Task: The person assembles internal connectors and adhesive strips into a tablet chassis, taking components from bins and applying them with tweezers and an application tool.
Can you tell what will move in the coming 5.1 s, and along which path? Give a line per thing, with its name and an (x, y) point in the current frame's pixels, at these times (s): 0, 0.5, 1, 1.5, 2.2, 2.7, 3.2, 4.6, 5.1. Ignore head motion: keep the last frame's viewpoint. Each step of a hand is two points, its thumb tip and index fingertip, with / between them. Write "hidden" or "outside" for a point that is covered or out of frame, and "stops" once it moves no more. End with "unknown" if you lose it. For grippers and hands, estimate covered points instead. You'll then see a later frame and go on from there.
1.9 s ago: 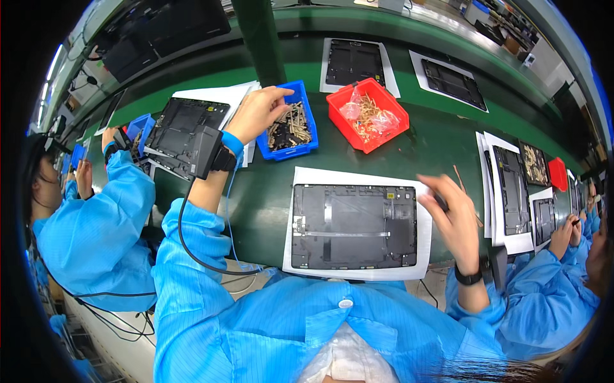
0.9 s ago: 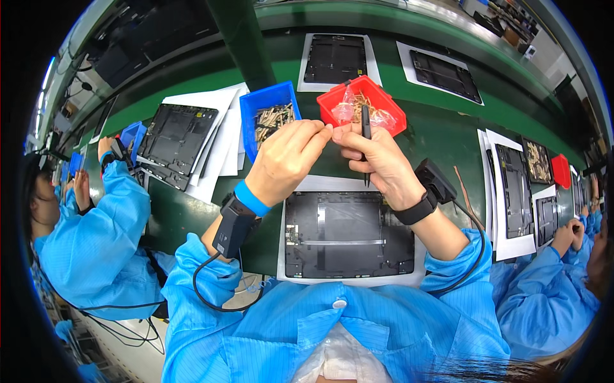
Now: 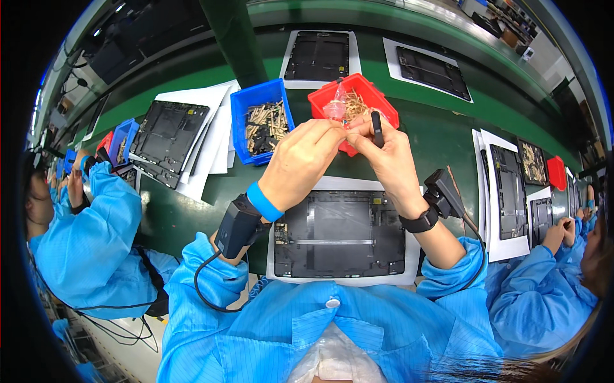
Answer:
black tweezers: (378, 132) (384, 145) (381, 157) (381, 131) (378, 104) (383, 92) (365, 98) (368, 118) (373, 118)
thin black strip with tan adhesive backing: (345, 128) (358, 115) (352, 119) (361, 119) (347, 107) (341, 111) (331, 105) (332, 107) (338, 130)
left hand: (335, 142)/(342, 132) (344, 125)/(350, 121) (352, 134)/(348, 133) (352, 129)/(350, 128) (341, 112)/(340, 122) (338, 115)/(337, 122) (325, 110)/(321, 104) (324, 112)/(324, 108) (323, 121)/(320, 123)
right hand: (349, 135)/(350, 138) (368, 139)/(373, 130) (368, 144)/(368, 132) (370, 136)/(367, 123) (353, 115)/(354, 104) (359, 94)/(359, 85) (334, 109)/(339, 110) (334, 116)/(337, 103) (339, 125)/(339, 107)

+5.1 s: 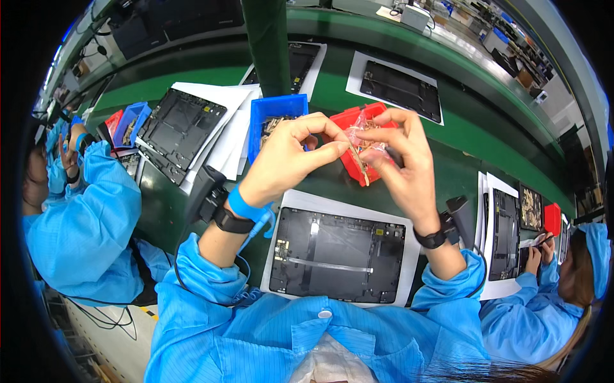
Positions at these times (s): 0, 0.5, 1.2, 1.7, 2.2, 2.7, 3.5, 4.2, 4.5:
black tweezers: (393, 155) (393, 154) (397, 153) (440, 164) (341, 249) (339, 243) (345, 210) stops
thin black strip with tan adhesive backing: (358, 161) (357, 178) (360, 178) (315, 185) (311, 207) stops
left hand: (344, 150)/(341, 150) (354, 164)/(355, 167) (344, 161)/(345, 163) (296, 180)/(299, 184) (295, 203)/(298, 209) (297, 206)/(301, 212) (293, 232)/(299, 218) (293, 231)/(301, 216) (293, 230)/(305, 215)
right hand: (359, 156)/(363, 139) (360, 175)/(367, 163) (365, 169)/(375, 160) (408, 147)/(404, 153) (323, 249)/(331, 236) (326, 246)/(331, 236) (328, 209)/(332, 205) (327, 209)/(329, 205) (323, 213)/(328, 208)

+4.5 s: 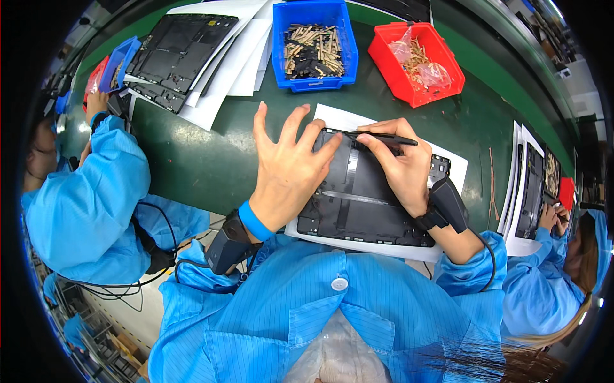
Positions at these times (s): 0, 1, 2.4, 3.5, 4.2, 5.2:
black tweezers: (383, 137) (402, 138) (400, 142) (416, 146) (413, 147) (411, 148)
thin black strip with tan adhesive backing: (345, 133) (356, 136) (357, 138) (366, 138) (366, 138) (371, 139)
left hand: (322, 158)/(338, 140) (317, 158)/(346, 140) (317, 157)/(344, 141) (323, 159)/(354, 142) (324, 159)/(355, 141) (330, 161)/(362, 142)
right hand: (363, 138)/(368, 132) (381, 138)/(383, 132) (380, 139)/(384, 137) (393, 143)/(399, 137) stops

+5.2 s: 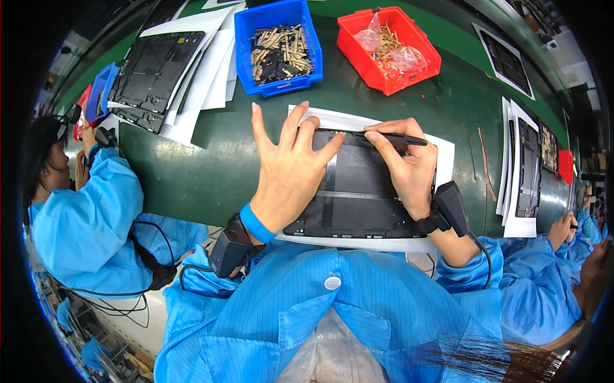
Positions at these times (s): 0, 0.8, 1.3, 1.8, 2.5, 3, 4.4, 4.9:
black tweezers: (391, 138) (388, 139) (388, 139) (376, 157) (365, 160) (378, 157) (394, 151) (394, 150)
left hand: (311, 160)/(340, 137) (309, 162)/(335, 140) (314, 158)/(339, 138) (312, 142)/(331, 126) (347, 136)/(352, 131) (338, 139)/(338, 134) (338, 132)/(342, 127) (342, 132)/(344, 128)
right hand: (371, 135)/(375, 130) (367, 139)/(374, 132) (368, 138)/(375, 132) (359, 155)/(372, 153) (358, 183)/(360, 180) (364, 158)/(373, 152) (372, 147)/(381, 143) (372, 145)/(381, 141)

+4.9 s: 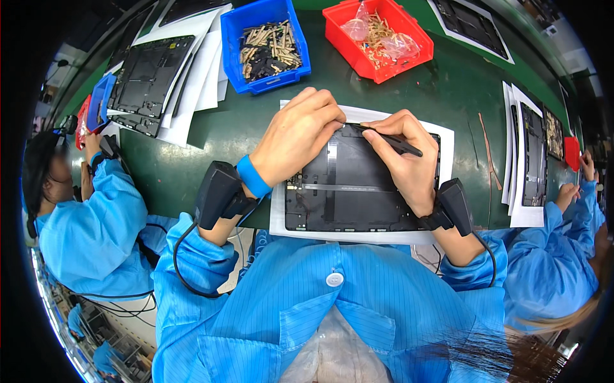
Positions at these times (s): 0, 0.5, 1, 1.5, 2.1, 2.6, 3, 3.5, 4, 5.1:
black tablet chassis on white foam sheet: (360, 180) (360, 180) (360, 180) (360, 180) (360, 180) (360, 180) (360, 180) (361, 183) (432, 72) outside
black tablet chassis on white foam sheet: (194, 8) (194, 8) (194, 8) (194, 8) (194, 8) (194, 8) (194, 8) (194, 8) (194, 8) (153, 32)
black tweezers: (390, 140) (387, 142) (408, 136) (368, 121) (349, 133) (341, 136) (336, 137) (403, 129) (546, 71) outside
left hand: (336, 124)/(337, 120) (340, 128)/(340, 120) (345, 125)/(346, 118) (324, 153)/(337, 130) (317, 153)/(328, 131) (312, 155)/(321, 133) (305, 131)/(303, 122) (326, 128)/(322, 117) (157, 13)/(150, 3) outside
right hand: (367, 136)/(376, 131) (367, 137)/(377, 133) (385, 125)/(394, 126) (356, 127)/(354, 115) (352, 135)/(352, 121) (342, 133)/(341, 123) (336, 130)/(337, 120) (391, 139)/(402, 117) (503, 73)/(490, 41) outside

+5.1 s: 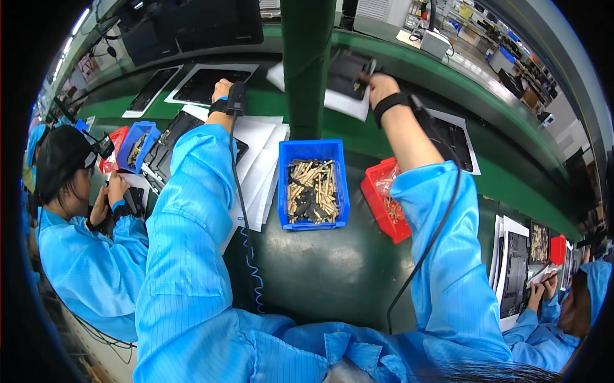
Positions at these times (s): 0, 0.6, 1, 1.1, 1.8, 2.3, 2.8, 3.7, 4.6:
black tablet chassis on white foam sheet: (336, 75) (343, 110) stops
black tablet chassis on white foam sheet: (211, 86) (228, 59) (198, 47) (171, 41) (345, 321) (363, 326) stops
black tweezers: (370, 69) (392, 67) (328, 123) (259, 122) (438, 306) (458, 299) (440, 259) (421, 262) (411, 313)
thin black strip with tan adhesive backing: hidden hidden hidden hidden hidden hidden (347, 194) (398, 254) (410, 263)
left hand: (278, 55)/(266, 55) (227, 55)/(225, 53) (154, 73)/(155, 56) (124, 107)/(125, 77) (305, 237)/(303, 228) (329, 174)/(328, 156) (349, 186)/(345, 167) (385, 270)/(395, 260) (405, 276)/(408, 269)
right hand: (407, 60)/(408, 64) (363, 63)/(366, 77) (289, 102)/(285, 121) (215, 117)/(225, 126) (414, 308)/(411, 290) (444, 294)/(444, 282) (409, 262)/(405, 243) (397, 276)/(395, 265) (417, 286)/(422, 285)

